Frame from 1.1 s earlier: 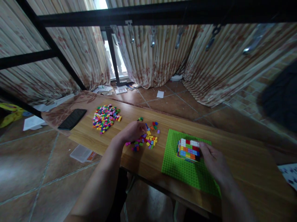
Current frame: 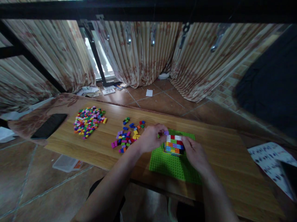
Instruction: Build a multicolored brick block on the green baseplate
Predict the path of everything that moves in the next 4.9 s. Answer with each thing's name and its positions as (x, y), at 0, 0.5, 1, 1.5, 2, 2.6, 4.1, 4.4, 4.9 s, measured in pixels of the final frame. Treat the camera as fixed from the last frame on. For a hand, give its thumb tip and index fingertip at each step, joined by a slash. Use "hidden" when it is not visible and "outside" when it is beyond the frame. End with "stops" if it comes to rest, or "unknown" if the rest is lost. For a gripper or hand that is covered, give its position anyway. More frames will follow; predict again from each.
light purple brick: (166, 133) (172, 136) stops
left hand: (165, 136)/(167, 136) (170, 139)/(174, 139) (173, 139)/(175, 138) (174, 140)/(175, 139) (161, 132)/(163, 129) (131, 131)/(134, 131) (132, 140)/(135, 138) (128, 134)/(132, 133) (135, 149)/(140, 146)
right hand: (183, 137)/(176, 139) (182, 136)/(176, 139) (175, 135)/(174, 137) (175, 136)/(173, 137) (182, 134)/(177, 137) (185, 135)/(181, 136) (180, 136)/(176, 137) stops

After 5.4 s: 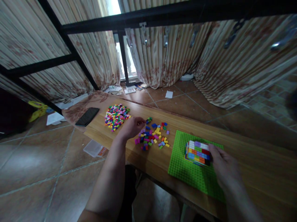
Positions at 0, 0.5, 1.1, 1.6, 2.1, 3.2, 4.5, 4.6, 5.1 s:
left hand: (144, 125)/(146, 125) (139, 136)/(141, 135) (140, 135)/(142, 132) (142, 132)/(143, 131) (142, 125)/(143, 122) (148, 123)/(152, 118) (130, 121)/(133, 121) (132, 121)/(134, 122) (123, 115)/(124, 112)

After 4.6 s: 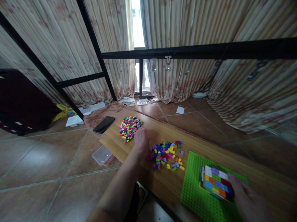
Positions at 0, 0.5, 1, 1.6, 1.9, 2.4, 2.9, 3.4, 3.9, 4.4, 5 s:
light blue brick: hidden hidden hidden (190, 151) (204, 161) (209, 165) (208, 165) hidden hidden hidden hidden
left hand: (145, 134)/(147, 135) (137, 127)/(138, 124) (141, 124)/(143, 125) (191, 150)/(192, 151) (204, 160)/(208, 164) (208, 164)/(214, 167) (207, 162)/(212, 166) (208, 164)/(210, 168) stops
right hand: (230, 175)/(221, 178) (230, 174)/(222, 178) (229, 174)/(220, 178) (228, 171)/(216, 171) (229, 170)/(216, 172) (229, 170)/(217, 174) (223, 169)/(213, 171) (211, 166)/(211, 168) (213, 168)/(214, 172) (219, 170)/(217, 171) (226, 173)/(222, 172)

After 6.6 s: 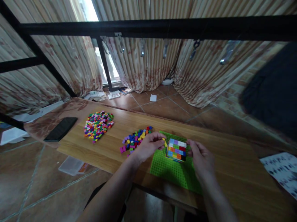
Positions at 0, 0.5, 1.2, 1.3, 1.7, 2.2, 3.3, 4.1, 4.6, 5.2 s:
long yellow brick: (165, 142) (172, 144) (177, 145) (176, 145) (173, 144) hidden (175, 145) stops
left hand: (168, 142)/(166, 141) (175, 148)/(171, 144) (178, 147)/(176, 146) (174, 144)/(172, 144) (169, 142)/(171, 144) (170, 141)/(172, 143) (167, 137)/(168, 141) (140, 136)/(144, 138) (142, 138)/(146, 139) (141, 139)/(146, 138)
right hand: (191, 141)/(186, 142) (191, 142)/(187, 140) (180, 150)/(177, 145) (180, 149)/(176, 145) (177, 147)/(174, 143) (181, 144)/(180, 141) (186, 141)/(184, 138) (190, 142)/(188, 141) stops

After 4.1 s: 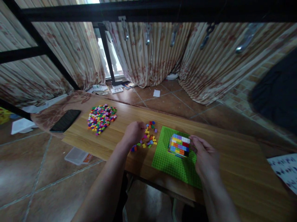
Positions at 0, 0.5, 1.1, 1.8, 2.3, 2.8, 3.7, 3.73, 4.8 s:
small yellow brick: hidden hidden hidden hidden hidden hidden (159, 131) (162, 132) (177, 141)
left hand: (143, 130)/(146, 133) (144, 133)/(149, 133) (144, 133)/(148, 133) (144, 133)/(148, 131) (143, 132)/(147, 131) (144, 133)/(147, 130) (161, 127)/(161, 124) (163, 128)/(163, 126) (181, 142)/(178, 139)
right hand: (194, 138)/(192, 137) (194, 138)/(192, 137) (193, 138)/(192, 138) (193, 138)/(192, 138) (193, 138)/(191, 138) (193, 138)/(191, 138) (199, 138)/(196, 136) (198, 138)/(195, 136) (181, 142)/(179, 142)

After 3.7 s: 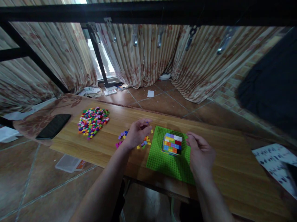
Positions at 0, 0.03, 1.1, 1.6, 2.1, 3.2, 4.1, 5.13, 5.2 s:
small yellow brick: (152, 131) (155, 132) (170, 140) (169, 139) (169, 140) (168, 139) (168, 139) hidden hidden
left hand: (153, 127)/(153, 124) (155, 128)/(155, 126) (173, 141)/(170, 138) (172, 140)/(170, 138) (168, 138)/(168, 137) (169, 138)/(167, 138) (164, 131)/(170, 132) (169, 138)/(167, 131) (169, 138)/(167, 130)
right hand: (190, 136)/(187, 134) (189, 136)/(187, 134) (173, 141)/(171, 141) (174, 141)/(171, 141) (174, 141)/(173, 141) (173, 138)/(175, 135) (191, 135)/(178, 130) (188, 138)/(182, 129) (188, 138)/(182, 129)

